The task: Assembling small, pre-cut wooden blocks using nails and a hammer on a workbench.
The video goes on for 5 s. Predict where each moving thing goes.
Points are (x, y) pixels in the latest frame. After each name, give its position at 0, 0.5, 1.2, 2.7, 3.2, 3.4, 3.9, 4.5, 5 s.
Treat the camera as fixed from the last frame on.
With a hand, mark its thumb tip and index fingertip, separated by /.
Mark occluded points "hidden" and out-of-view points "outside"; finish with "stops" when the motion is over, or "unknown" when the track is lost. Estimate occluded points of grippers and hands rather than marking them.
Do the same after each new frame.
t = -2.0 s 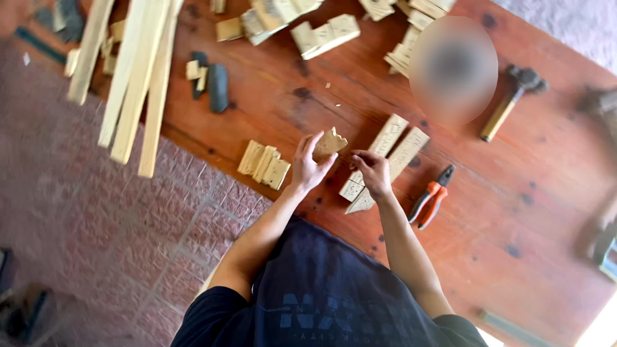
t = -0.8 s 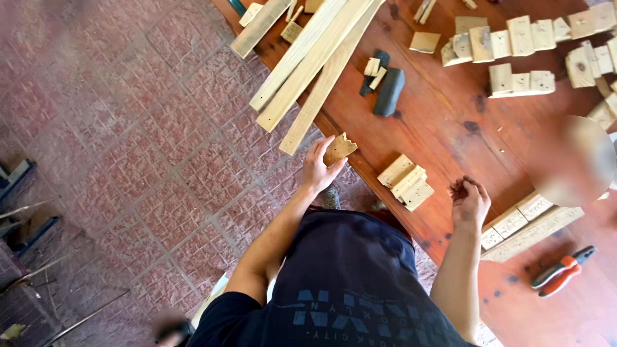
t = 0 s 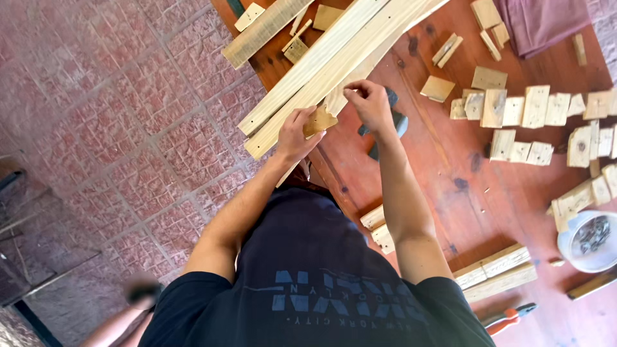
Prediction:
chipped wooden block: (320, 120) (304, 102) (282, 88) (295, 105) (290, 102) (289, 96) (287, 83) (315, 106) (331, 140)
flat square wooden block: (437, 89) (437, 89) (437, 89) (437, 89) (437, 89) (437, 89) (437, 89) (437, 89) (424, 93)
long pale wooden plank: (330, 79) (330, 79) (344, 73) (344, 71) (323, 73) (324, 70) (294, 106) stops
long pale wooden plank: (352, 82) (352, 82) (352, 82) (348, 78) (326, 82) (326, 81) hidden hidden (304, 112)
left hand: (324, 133)/(316, 106) (309, 110)/(299, 87) (287, 97)/(278, 74) (298, 116)/(294, 89) (292, 114)/(288, 89) (291, 109)/(286, 84) (297, 89)/(277, 77) (308, 120)/(316, 92) (326, 151)/(335, 127)
right hand: (348, 90)/(348, 86) (317, 65)/(316, 65) (308, 58)/(306, 65) (343, 79)/(342, 89) (333, 73)/(332, 97) (332, 74)/(334, 96) (308, 86)/(307, 74) (325, 108)/(322, 107) (348, 146)/(351, 141)

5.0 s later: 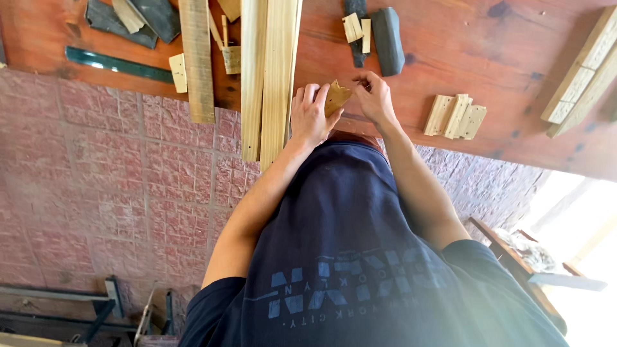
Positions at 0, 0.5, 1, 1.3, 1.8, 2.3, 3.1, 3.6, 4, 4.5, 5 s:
chipped wooden block: (335, 97) (345, 98) (341, 116) (337, 106) (342, 97) (339, 98) (335, 96) (339, 99) (336, 94) stops
flat square wooden block: outside outside (364, 3) (354, 105) (355, 101) (341, 88) (349, 102) stops
left hand: (340, 111)/(328, 85) (353, 108)/(339, 86) (351, 122)/(331, 106) (343, 115)/(327, 95) (348, 108)/(335, 86) (341, 113)/(327, 90) (327, 113)/(316, 92) (334, 113)/(330, 101) (345, 115)/(346, 98) stops
right hand: (354, 85)/(352, 78) (379, 29)/(390, 21) (359, 40)/(365, 1) (348, 119)/(340, 84) (360, 108)/(352, 77) (360, 103)/(356, 92) (370, 91)/(359, 80) (366, 88)/(365, 84) (367, 83)/(367, 82) (357, 91)/(356, 89) (352, 90)/(353, 90)

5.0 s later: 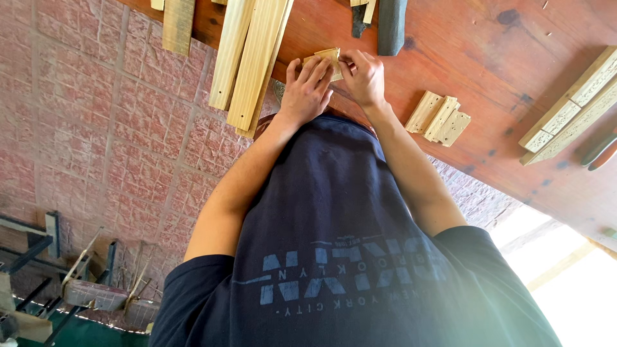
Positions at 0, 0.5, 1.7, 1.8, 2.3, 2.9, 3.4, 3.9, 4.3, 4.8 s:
dark-handled club hammer: hidden hidden hidden hidden outside outside outside (545, 118) (506, 136) outside
small metal nail: (338, 60) (341, 61) hidden hidden hidden hidden hidden (598, 96) outside outside
left hand: (331, 89)/(334, 68) (336, 72)/(339, 59) (504, 113)/(511, 111) (534, 111)/(540, 110) outside outside outside (602, 103)/(615, 88) outside outside
right hand: (342, 60)/(342, 59) (346, 61)/(344, 58) (538, 134)/(545, 130) (579, 133)/(585, 129) outside outside outside (547, 132)/(565, 137) (525, 161)/(541, 162) outside

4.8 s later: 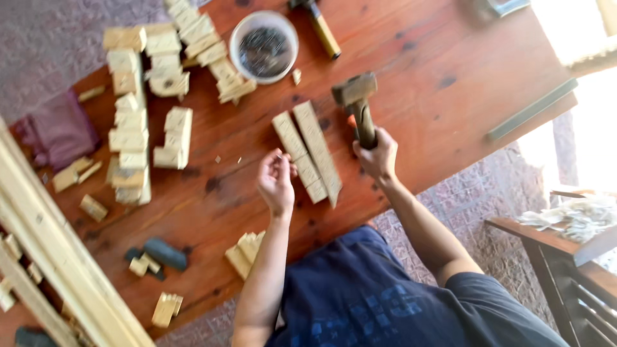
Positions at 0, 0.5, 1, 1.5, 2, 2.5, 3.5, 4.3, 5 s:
chipped wooden block: (165, 309) (165, 309) (165, 309) (165, 309) (165, 309) (159, 310) (147, 317) (147, 311) (143, 311)
dark-handled club hammer: (360, 106) outside (408, 12) (408, 12) hidden hidden hidden hidden hidden
yellow-handled ball-peen hammer: (318, 19) (318, 19) (318, 19) (287, 58) (217, 277) (192, 282) (196, 302) (174, 304) (171, 306)
small metal nail: (282, 156) (336, 123) (314, 110) hidden hidden hidden hidden hidden hidden
left hand: (280, 158)/(274, 152) (339, 124)/(337, 121) (319, 114)/(311, 107) (196, 262)/(196, 261) (146, 326)/(143, 327) (161, 305)/(158, 305) (156, 308)/(148, 310) (159, 300)/(141, 309) (155, 303)/(134, 310)
right hand: (360, 140)/(370, 132) (397, 18)/(406, 4) (351, 11)/(355, 4) (274, 80)/(289, 92) (226, 290)/(236, 294) (207, 299)/(216, 298) (208, 317)/(219, 314) (187, 312)/(198, 305) (188, 309)/(196, 299)

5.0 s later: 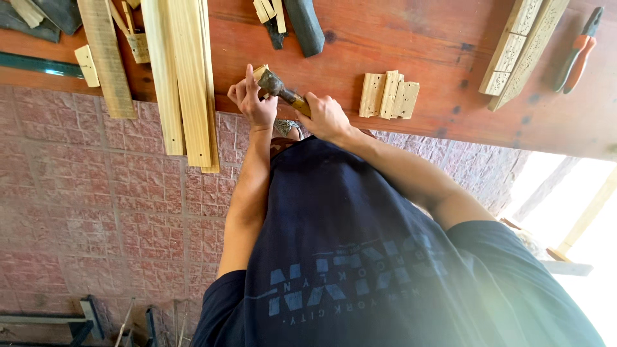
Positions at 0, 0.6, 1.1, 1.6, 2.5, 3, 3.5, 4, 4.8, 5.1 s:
chipped wooden block: (259, 75) (261, 74) (260, 78) (255, 83) (251, 92) (251, 92) (251, 92) (251, 92) (254, 88) (256, 86)
yellow-handled ball-peen hammer: (284, 93) (291, 94) (289, 93) (297, 79) (321, 73) (324, 73) (311, 79) (317, 79) stops
left hand: (262, 77)/(249, 65) (264, 82)/(252, 67) (266, 81)/(252, 68) (268, 80)/(252, 68) (275, 61)/(271, 59) (258, 62)/(248, 49) (254, 87)/(249, 79) (231, 84)/(220, 80) (265, 78)/(263, 77) (262, 79)/(262, 77)
right hand: (297, 111)/(309, 106) (298, 114)/(308, 105) (298, 114)/(307, 104) (303, 100)/(315, 102) (322, 97)/(339, 103) (326, 98)/(342, 103) (315, 102)/(332, 106) stops

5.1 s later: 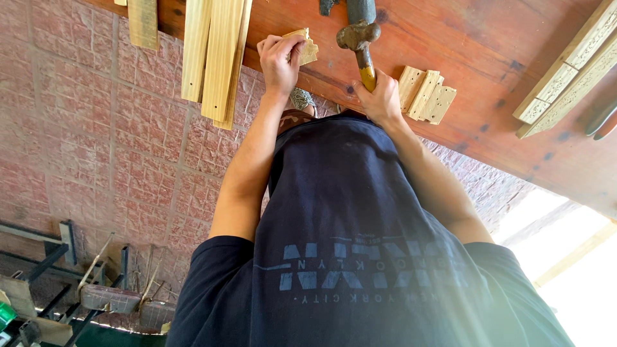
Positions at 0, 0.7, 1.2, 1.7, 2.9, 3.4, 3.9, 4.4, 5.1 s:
chipped wooden block: (301, 44) (302, 45) (298, 41) (296, 36) (294, 41) (296, 45) (297, 49) (296, 46) (285, 57)
yellow-handled ball-peen hammer: (362, 55) (356, 55) (328, 53) (326, 52) (328, 57) (351, 42) (352, 57) (333, 55) (333, 54)
left hand: (304, 40)/(305, 38) (310, 42)/(304, 36) (308, 39)/(295, 23) (308, 41)/(293, 19) (310, 45)/(299, 25) (310, 45)/(297, 25) (307, 50)/(310, 42) (311, 44)/(308, 47) (298, 52)/(296, 49)
right hand: (354, 80)/(372, 89) (352, 81)/(366, 87) (335, 74)/(347, 78) (338, 76)/(348, 80) (335, 81)/(347, 83) (352, 69)/(361, 75) (352, 82)/(363, 89) (341, 80)/(351, 86) (334, 80)/(348, 86)

